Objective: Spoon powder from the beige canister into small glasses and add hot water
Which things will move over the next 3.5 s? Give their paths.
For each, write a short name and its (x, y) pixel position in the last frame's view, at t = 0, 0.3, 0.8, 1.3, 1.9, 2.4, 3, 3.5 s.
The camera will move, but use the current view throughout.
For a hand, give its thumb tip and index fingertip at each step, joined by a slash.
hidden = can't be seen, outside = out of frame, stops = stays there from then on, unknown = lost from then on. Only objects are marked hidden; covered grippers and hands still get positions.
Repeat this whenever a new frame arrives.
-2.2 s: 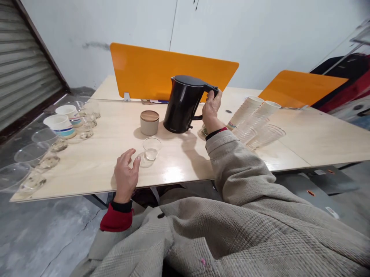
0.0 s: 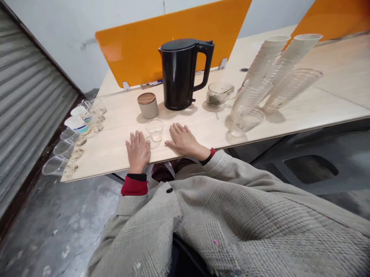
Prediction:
right hand: (165, 142)/(170, 128) (163, 143)/(169, 128) (163, 143)/(169, 127) (164, 143)/(169, 128) (164, 143)/(169, 128) (164, 143)/(169, 128) (165, 142)/(169, 128) (179, 122)/(182, 110)

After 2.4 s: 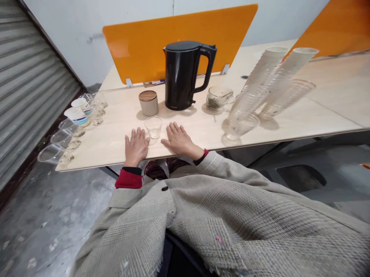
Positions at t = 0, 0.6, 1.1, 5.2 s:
right hand: (162, 140)/(168, 127) (163, 139)/(168, 126) (177, 121)/(181, 110) unknown

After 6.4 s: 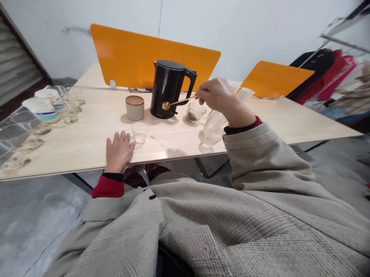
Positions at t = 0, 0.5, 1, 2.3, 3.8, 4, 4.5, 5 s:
long golden spoon: (182, 101) (148, 127) (148, 126) hidden (206, 107) stops
right hand: (196, 91)/(195, 101) (156, 116)/(155, 120) (156, 115)/(155, 120) unknown

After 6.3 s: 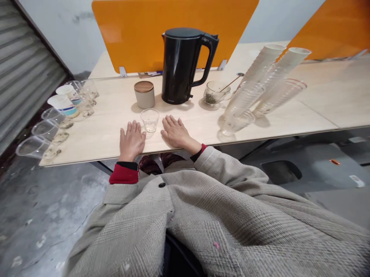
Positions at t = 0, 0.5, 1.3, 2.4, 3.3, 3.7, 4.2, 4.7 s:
small clear plastic cup: (150, 121) (150, 121) (150, 121) (150, 121) (139, 110) (89, 120) (82, 123) (81, 123)
left hand: (143, 132)/(138, 123) (143, 132)/(138, 123) (143, 132)/(138, 123) (143, 132)/(138, 123) (147, 144)/(145, 140) (151, 149)/(148, 144) (152, 150)/(150, 150) (151, 150)/(150, 150)

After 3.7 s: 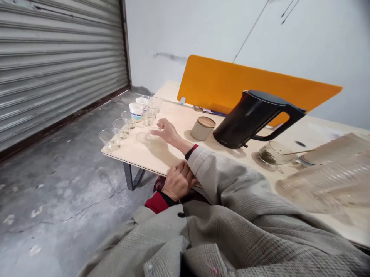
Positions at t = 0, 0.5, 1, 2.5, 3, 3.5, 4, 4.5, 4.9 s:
small clear plastic cup: (153, 127) (145, 126) (143, 126) (143, 121) stops
small clear plastic cup: hidden hidden hidden (319, 196) (309, 193) (300, 177) (308, 178) (285, 156) (217, 147)
left hand: (194, 178)/(192, 171) (194, 179)/(192, 178) (193, 179)/(192, 178) (193, 171)/(194, 162) (192, 171)/(193, 161) stops
right hand: (150, 132)/(159, 125) (145, 133)/(152, 126) (144, 131)/(151, 124) (351, 201)/(343, 198) (313, 192)/(305, 194) (300, 179)/(297, 182) (317, 179)/(310, 181) (291, 161)/(281, 165) (216, 149)/(213, 154)

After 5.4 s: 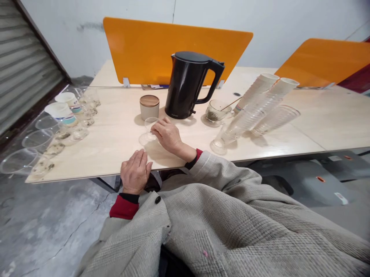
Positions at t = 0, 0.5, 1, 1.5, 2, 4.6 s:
beige ceramic canister: (149, 109) (149, 109) (148, 111) (163, 93) (158, 146) (156, 147)
round wooden canister lid: (149, 100) (149, 100) (147, 102) (166, 80) (160, 139) (185, 138)
left hand: (151, 161)/(148, 152) (151, 161)/(148, 153) (150, 162)/(148, 153) (151, 162)/(149, 153) (155, 161)/(144, 144) (164, 154)/(146, 134)
right hand: (151, 129)/(151, 134) (155, 107)/(157, 98) (142, 112)/(147, 98) (157, 93)/(165, 69) (152, 153)/(155, 126) unknown

